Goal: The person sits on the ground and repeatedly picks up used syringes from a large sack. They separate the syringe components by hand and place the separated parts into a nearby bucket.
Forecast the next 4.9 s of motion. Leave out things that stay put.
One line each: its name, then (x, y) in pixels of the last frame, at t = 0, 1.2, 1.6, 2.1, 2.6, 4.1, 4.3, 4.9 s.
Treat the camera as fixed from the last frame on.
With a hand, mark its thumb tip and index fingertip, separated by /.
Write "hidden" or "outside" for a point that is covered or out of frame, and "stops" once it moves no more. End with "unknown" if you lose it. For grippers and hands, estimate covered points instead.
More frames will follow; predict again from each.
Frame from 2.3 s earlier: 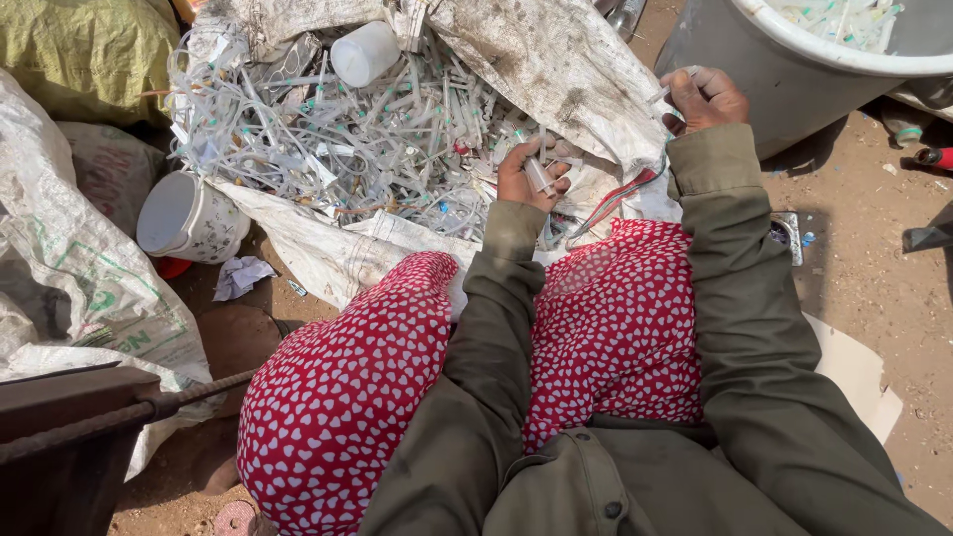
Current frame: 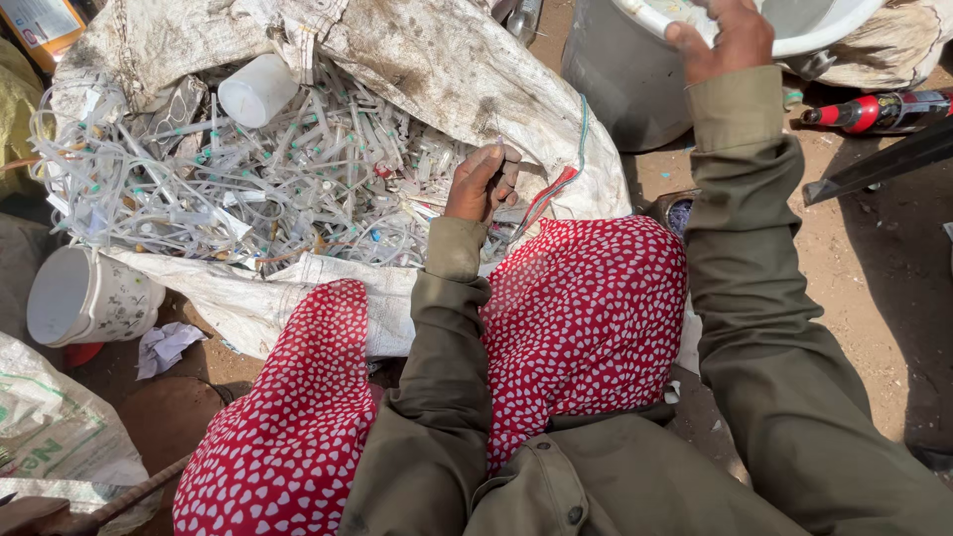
large grey plastic bucket: (700, 52) hidden (727, 68) (714, 43) (678, 14) stops
small dark metal hand tool: (496, 176) (466, 165) (442, 156) (404, 167) (319, 203) (313, 189) (342, 172) hidden
left hand: (496, 151)/(514, 158) (464, 139)/(474, 138) (435, 134)/(444, 135) (391, 137)/(400, 137) (287, 182)/(299, 176) (291, 176)/(298, 168) (328, 163)/(336, 156) (425, 123)/(442, 127)

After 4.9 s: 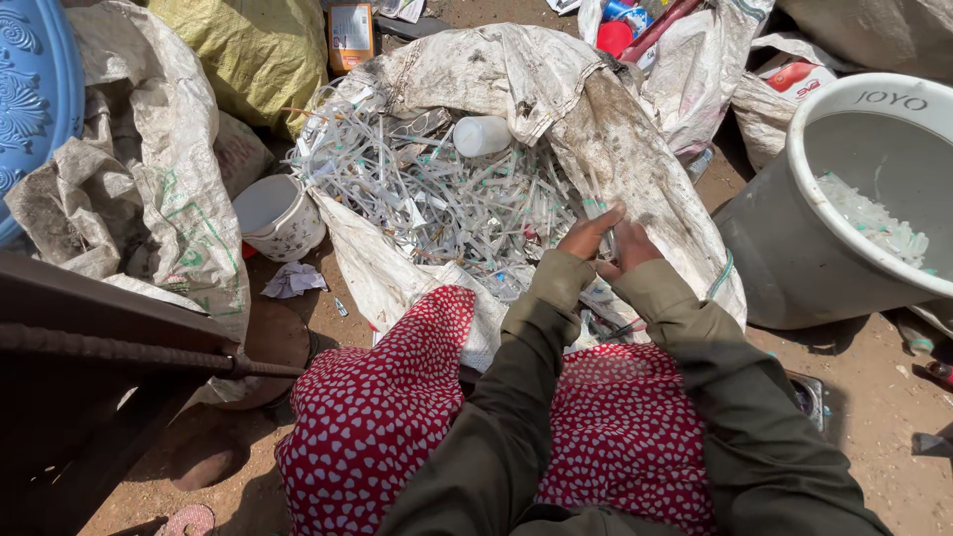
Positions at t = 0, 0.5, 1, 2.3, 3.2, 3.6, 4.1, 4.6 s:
bunch of clear syringes with green tips: (600, 226) (635, 250) (638, 256) (638, 259) (652, 262) stops
left hand: (619, 204)/(626, 214) (652, 242)/(660, 245) (656, 256)/(660, 262) (653, 271)/(659, 264) (661, 288)/(656, 281) (663, 292)/(657, 284) (659, 286)/(652, 273) (657, 284)/(648, 272)
right hand: (595, 266)/(614, 219) (676, 231)/(650, 223) (699, 218)/(687, 215) (690, 225)/(688, 234) (700, 226)/(696, 217) (688, 233)/(684, 232) (694, 226)/(686, 230) (680, 229)/(681, 234)

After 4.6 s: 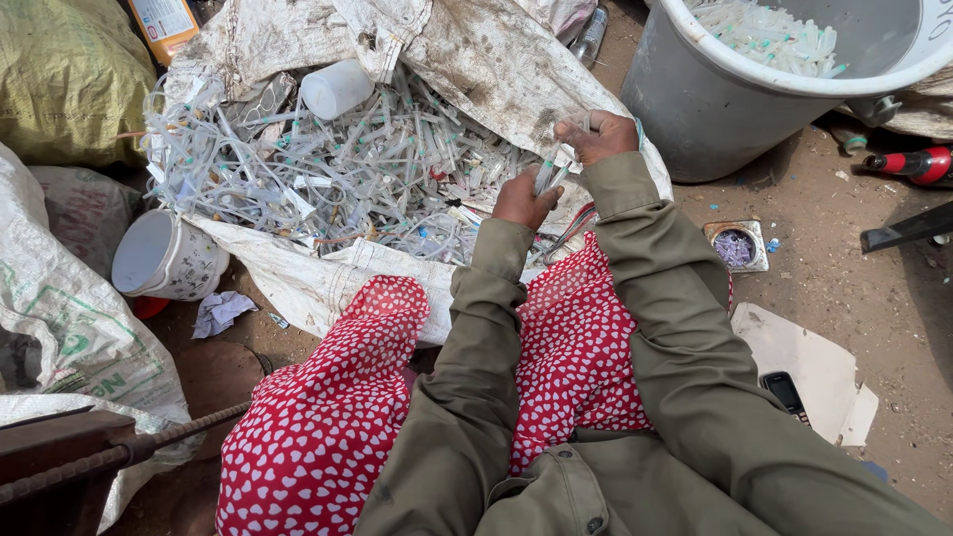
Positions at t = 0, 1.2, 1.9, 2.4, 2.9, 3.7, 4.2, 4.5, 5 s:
bunch of clear syringes with green tips: (549, 173) (471, 104) hidden hidden hidden hidden hidden hidden hidden
bunch of clear needle caps: hidden (643, 106) (606, 128) (535, 151) (529, 148) (823, 215) (643, 132) (540, 160) (528, 172)
left hand: (559, 190)/(547, 179) (474, 89)/(501, 89) (523, 153)/(535, 147) (513, 142)/(524, 140) (526, 146)/(538, 163) (484, 141)/(507, 152) (547, 154)/(554, 165) (517, 150)/(545, 151) (510, 160)/(525, 148)
right hand: (557, 126)/(562, 129) (618, 93)/(620, 105) (585, 115)/(583, 118) (535, 153)/(537, 150) (538, 149)/(539, 147) (803, 207)/(806, 204) (662, 91)/(634, 103) (551, 113)/(539, 123) (549, 165)/(553, 163)

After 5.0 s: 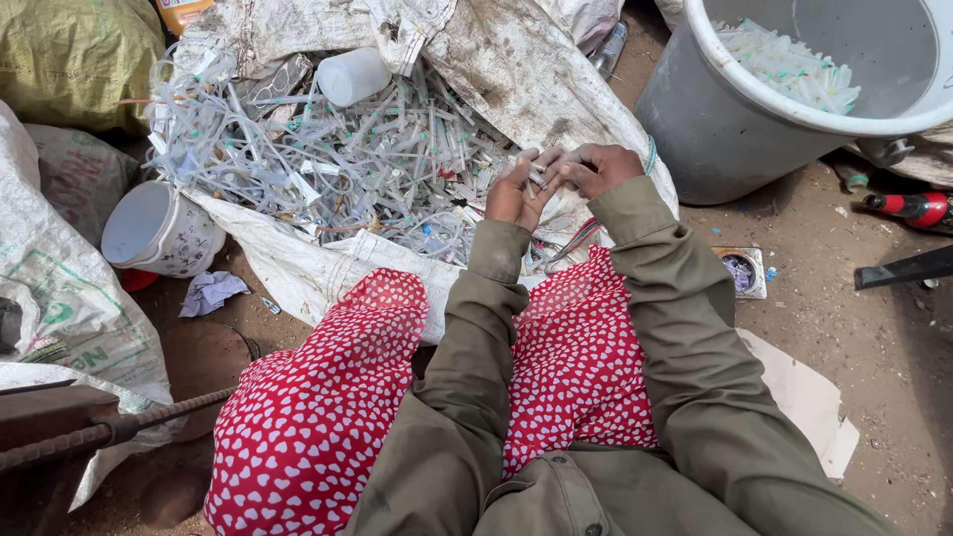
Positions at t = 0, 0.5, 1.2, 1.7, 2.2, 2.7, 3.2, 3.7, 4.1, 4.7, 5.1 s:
bunch of clear needle caps: (539, 174) (531, 174) (528, 173) (517, 176) (447, 178) (448, 181) (497, 178) (519, 173) (513, 167) (525, 169) (496, 181)
small dark metal hand tool: (585, 167) (563, 163) (541, 172) (521, 184) (795, 243) hidden hidden hidden hidden hidden hidden
left hand: (522, 160)/(537, 150) (513, 152)/(530, 146) (511, 151)/(529, 153) (505, 148)/(522, 157) (428, 166)/(445, 168) (427, 163)/(445, 169) (475, 161)/(503, 156) (499, 155)/(529, 154) (484, 158)/(499, 154) (510, 154)/(522, 156) (487, 157)/(496, 153)
right hand: (563, 169)/(565, 168) (540, 170)/(548, 160) (532, 171)/(527, 157) (518, 173)/(516, 157) (771, 235)/(779, 231) (762, 281)/(778, 281) (707, 189)/(709, 181) (529, 197)/(534, 182) (545, 187)/(560, 180) (542, 179)/(552, 178) (556, 173)/(547, 186)

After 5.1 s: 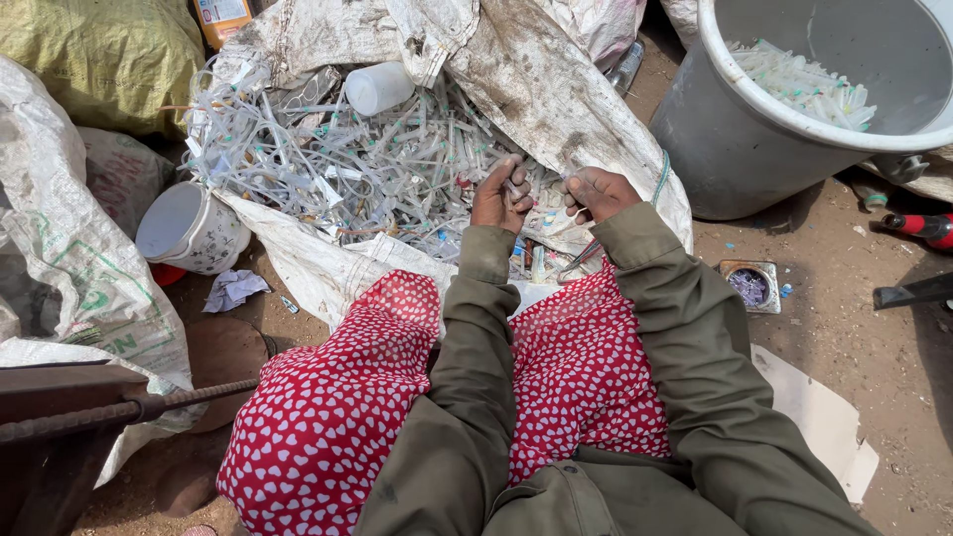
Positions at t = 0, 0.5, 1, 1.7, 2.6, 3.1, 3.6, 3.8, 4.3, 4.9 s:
bunch of clear needle caps: (514, 186) (540, 188) (536, 183) (526, 190) (531, 173) (454, 184) (514, 193) (539, 200) (534, 199) (454, 210)
small dark metal hand tool: hidden hidden hidden hidden hidden (817, 254) (821, 215) (823, 200) (584, 188) (558, 212)
left hand: (506, 162)/(516, 159) (553, 178)/(566, 175) (547, 164)/(553, 165) (535, 166)/(543, 166) (555, 158)/(560, 158) (440, 162)/(450, 167) (499, 165)/(521, 170) (515, 162)/(547, 169) (505, 173)/(537, 174) (425, 201)/(440, 198)
right hand: (573, 178)/(564, 191) (574, 187)/(562, 205) (568, 177)/(559, 198) (560, 190)/(546, 199) (577, 181)/(569, 187) (787, 249)/(788, 251) (820, 247)/(829, 248) (797, 199)/(801, 191) (565, 188)/(566, 176) (540, 218)/(554, 212)

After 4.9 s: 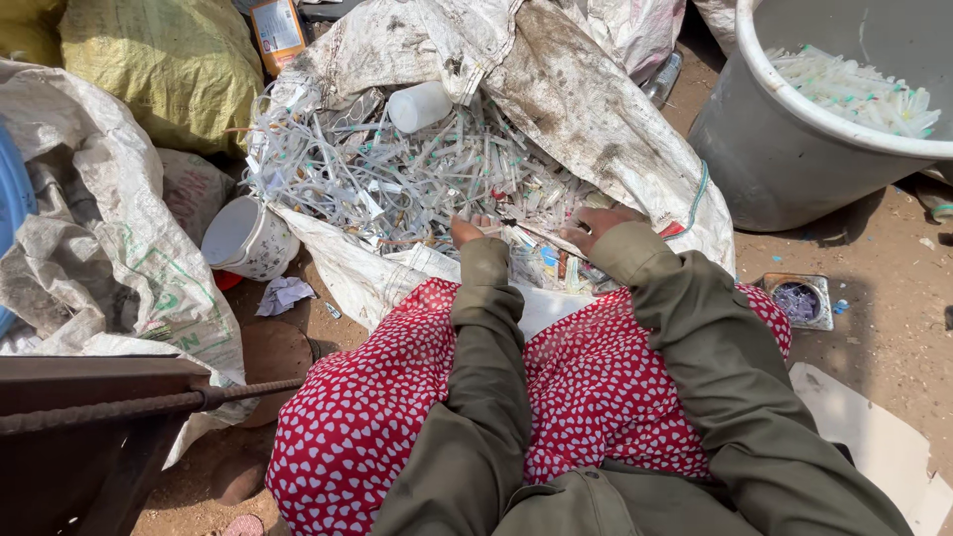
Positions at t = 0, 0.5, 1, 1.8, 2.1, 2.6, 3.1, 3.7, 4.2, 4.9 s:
small dark metal hand tool: (584, 228) (614, 219) (652, 209) (633, 212) (630, 212) (623, 211) (619, 205) (614, 197) (631, 192) (714, 193)
small syringe in a clear wrapper: hidden hidden hidden hidden hidden hidden (570, 218) (576, 203) (589, 195) (526, 175)
left hand: (454, 218)/(468, 214) (690, 29)/(707, 15) (501, 203)/(505, 201) (554, 277)/(552, 272) (557, 278)/(555, 275) (560, 274)/(564, 269) (566, 208)/(575, 203) (572, 185)/(575, 190) (585, 177)/(585, 186) (511, 165)/(516, 164)
right hand: (565, 234)/(580, 228) (567, 258)/(577, 249) (628, 211)/(634, 204) (608, 215)/(621, 202) (605, 216)/(616, 206) (596, 215)/(605, 207) (597, 215)/(594, 202) (589, 198)/(598, 197) (610, 188)/(608, 192) (830, 192)/(827, 193)

